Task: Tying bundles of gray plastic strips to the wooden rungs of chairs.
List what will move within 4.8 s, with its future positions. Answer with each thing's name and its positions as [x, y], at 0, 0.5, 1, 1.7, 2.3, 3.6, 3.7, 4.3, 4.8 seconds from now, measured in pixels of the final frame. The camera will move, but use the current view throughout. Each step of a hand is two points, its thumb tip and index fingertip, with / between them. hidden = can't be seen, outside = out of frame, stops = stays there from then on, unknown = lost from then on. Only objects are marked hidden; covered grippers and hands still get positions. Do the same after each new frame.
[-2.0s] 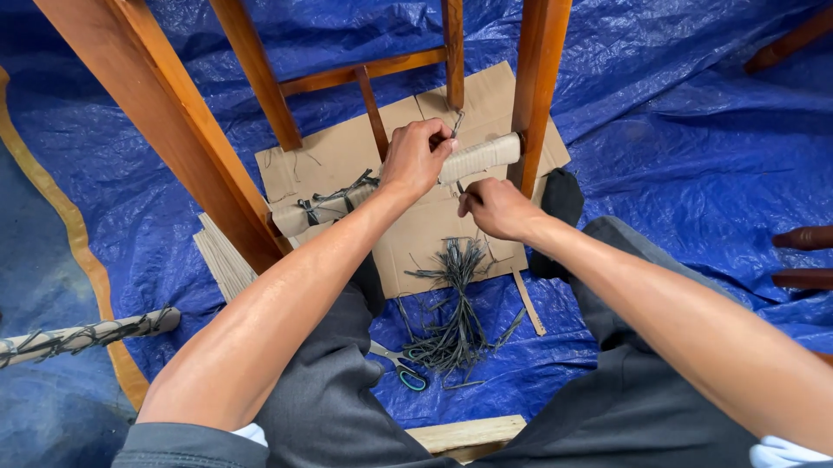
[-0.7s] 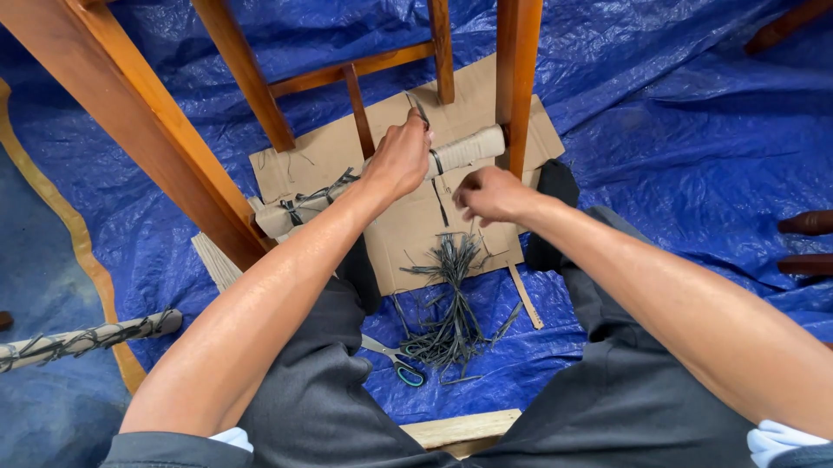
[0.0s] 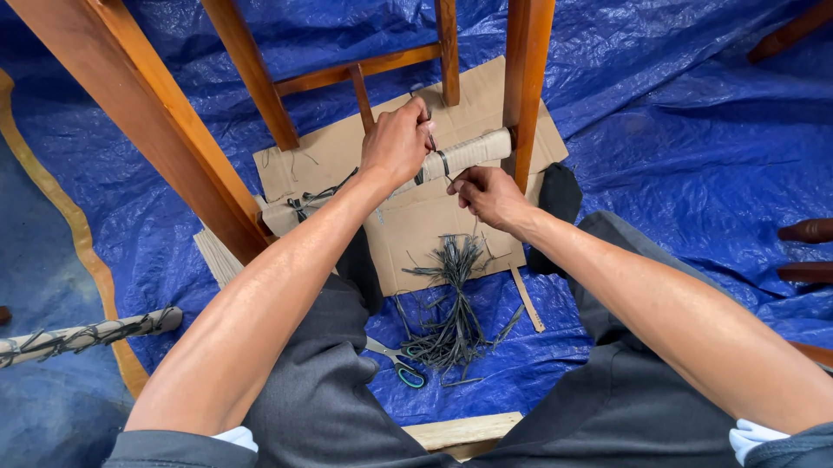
gray plastic strip: [444, 162] [442, 152] [448, 139] [442, 130] [439, 149] [443, 142] [444, 137] [439, 139] [442, 146]
left hand: [430, 121]/[423, 129] [444, 121]/[431, 126] [452, 133]/[442, 130] [418, 138]/[438, 119] [428, 139]/[444, 134] [433, 135]/[437, 130] [441, 137]/[440, 128] [444, 131]/[435, 126] [424, 144]/[423, 133]
right hand: [458, 185]/[451, 194] [459, 160]/[460, 162] [449, 132]/[454, 134] [439, 135]/[441, 146] [447, 145]/[449, 134] [450, 123]/[460, 126] [449, 120]/[459, 123] [440, 149]/[448, 147] [446, 142]/[456, 149]

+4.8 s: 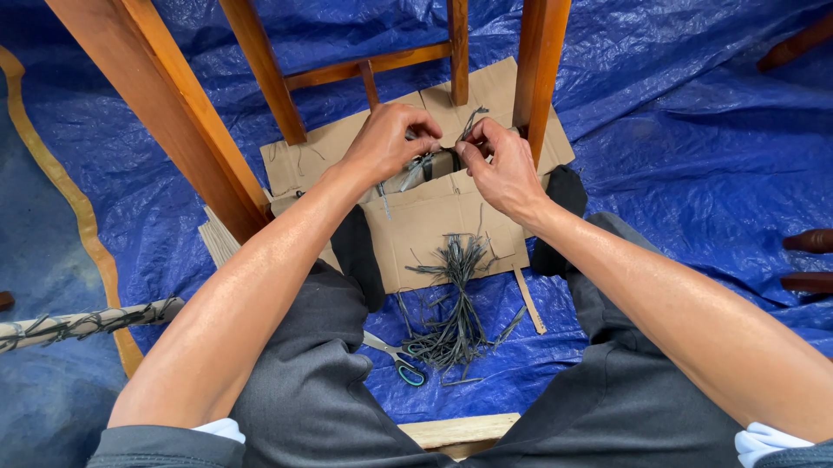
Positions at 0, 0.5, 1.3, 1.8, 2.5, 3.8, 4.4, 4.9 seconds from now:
left hand: [437, 146]/[436, 135] [434, 140]/[428, 138] [454, 111]/[448, 116] [452, 134]/[441, 128] [441, 153]/[432, 151] [446, 150]/[447, 140] [450, 152]/[443, 147] [450, 148]/[457, 143]
right hand: [460, 144]/[469, 152] [460, 150]/[465, 152] [454, 138]/[450, 142] [454, 133]/[453, 146] [457, 133]/[456, 142] [455, 151]/[462, 148] [464, 157]/[466, 140] [461, 156]/[469, 145]

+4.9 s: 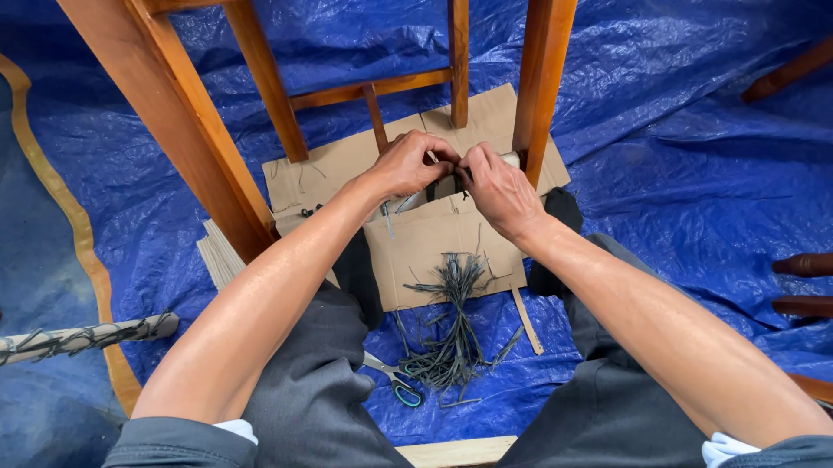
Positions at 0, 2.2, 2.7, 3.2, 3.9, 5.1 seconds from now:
gray plastic strip: [459, 174] [447, 152] stops
bundle of gray plastic strips: [456, 325] [456, 325] [456, 325] [456, 325] [456, 325] [447, 261]
left hand: [450, 168]/[457, 163] [340, 178]/[338, 167] [343, 176]/[341, 167] [341, 151]/[341, 137] [213, 410]/[205, 408] [420, 241]/[414, 220]

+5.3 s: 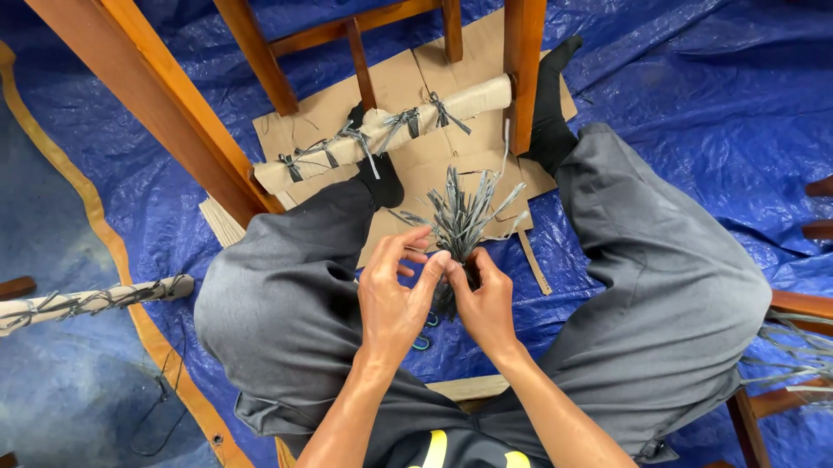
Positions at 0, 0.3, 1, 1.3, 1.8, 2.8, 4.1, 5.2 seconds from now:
bundle of gray plastic strips: [458, 244] [458, 261] [469, 272] [475, 300] [496, 310] stops
gray plastic strip: hidden hidden [405, 241] [396, 222] [429, 220] [472, 139] [492, 86] [481, 81]
left hand: [444, 255]/[427, 230] [436, 253]/[427, 247] [377, 221]/[384, 224] [345, 198]/[354, 201] [380, 164]/[391, 174] [464, 127]/[459, 99] [481, 99]/[483, 87] [472, 70]/[470, 66]
right hand: [448, 261]/[453, 263] [448, 280]/[457, 280] [465, 286]/[467, 288] [476, 286]/[490, 281] [451, 258]/[440, 253] [482, 115]/[474, 129] [502, 85]/[496, 108] [477, 101]/[486, 96]

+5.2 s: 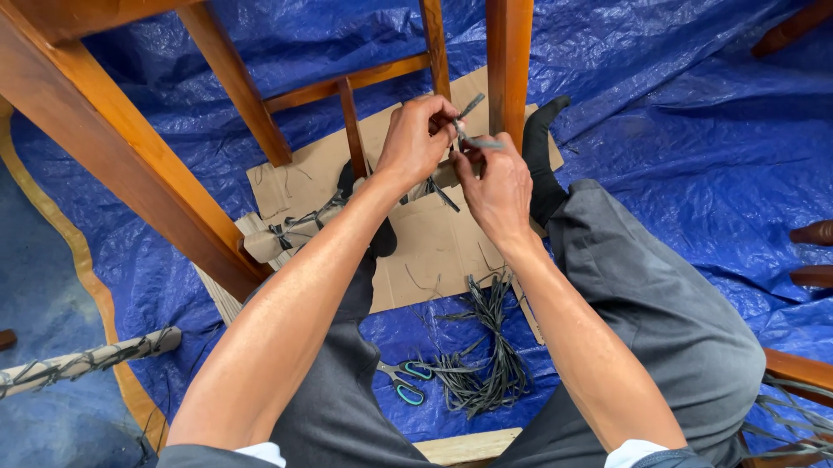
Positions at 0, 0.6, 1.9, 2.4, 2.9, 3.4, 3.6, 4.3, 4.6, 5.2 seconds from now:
gray plastic strip: [462, 134] [438, 149] [455, 145] [460, 148] [456, 155] [458, 153] [459, 144] [454, 162] [462, 148] [456, 151]
left hand: [454, 123]/[452, 119] [426, 97]/[419, 98] [465, 134]/[461, 128] [444, 156]/[437, 148] [447, 161]/[447, 153] [466, 134]/[451, 154] [460, 124]/[454, 139] [440, 97]/[441, 107] [466, 141]/[462, 138] [464, 146]/[455, 135]
right hand: [458, 154]/[467, 149] [472, 188]/[471, 182] [455, 161]/[450, 155] [463, 143]/[455, 159] [458, 162]/[459, 154] [459, 155]/[464, 152] [465, 156]/[471, 151] [466, 186]/[475, 189] [479, 152]/[487, 161] [459, 161]/[464, 164]

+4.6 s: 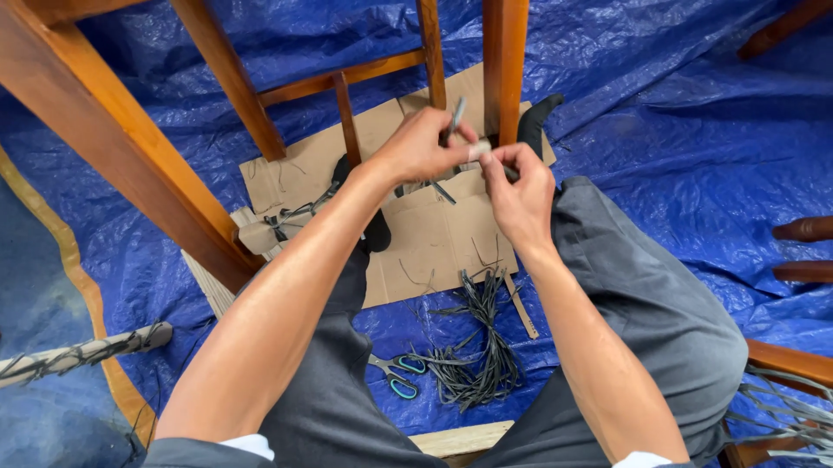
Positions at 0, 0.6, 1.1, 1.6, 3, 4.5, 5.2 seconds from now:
left hand: [470, 142]/[466, 139] [468, 147]/[459, 137] [448, 147]/[439, 143] [468, 150]/[461, 131] [456, 150]/[451, 144] stops
right hand: [483, 154]/[491, 162] [463, 162]/[468, 165] [471, 147]/[472, 152] [465, 146]/[462, 157] [471, 146]/[480, 148] [473, 153]/[470, 157] [481, 163]/[476, 150]

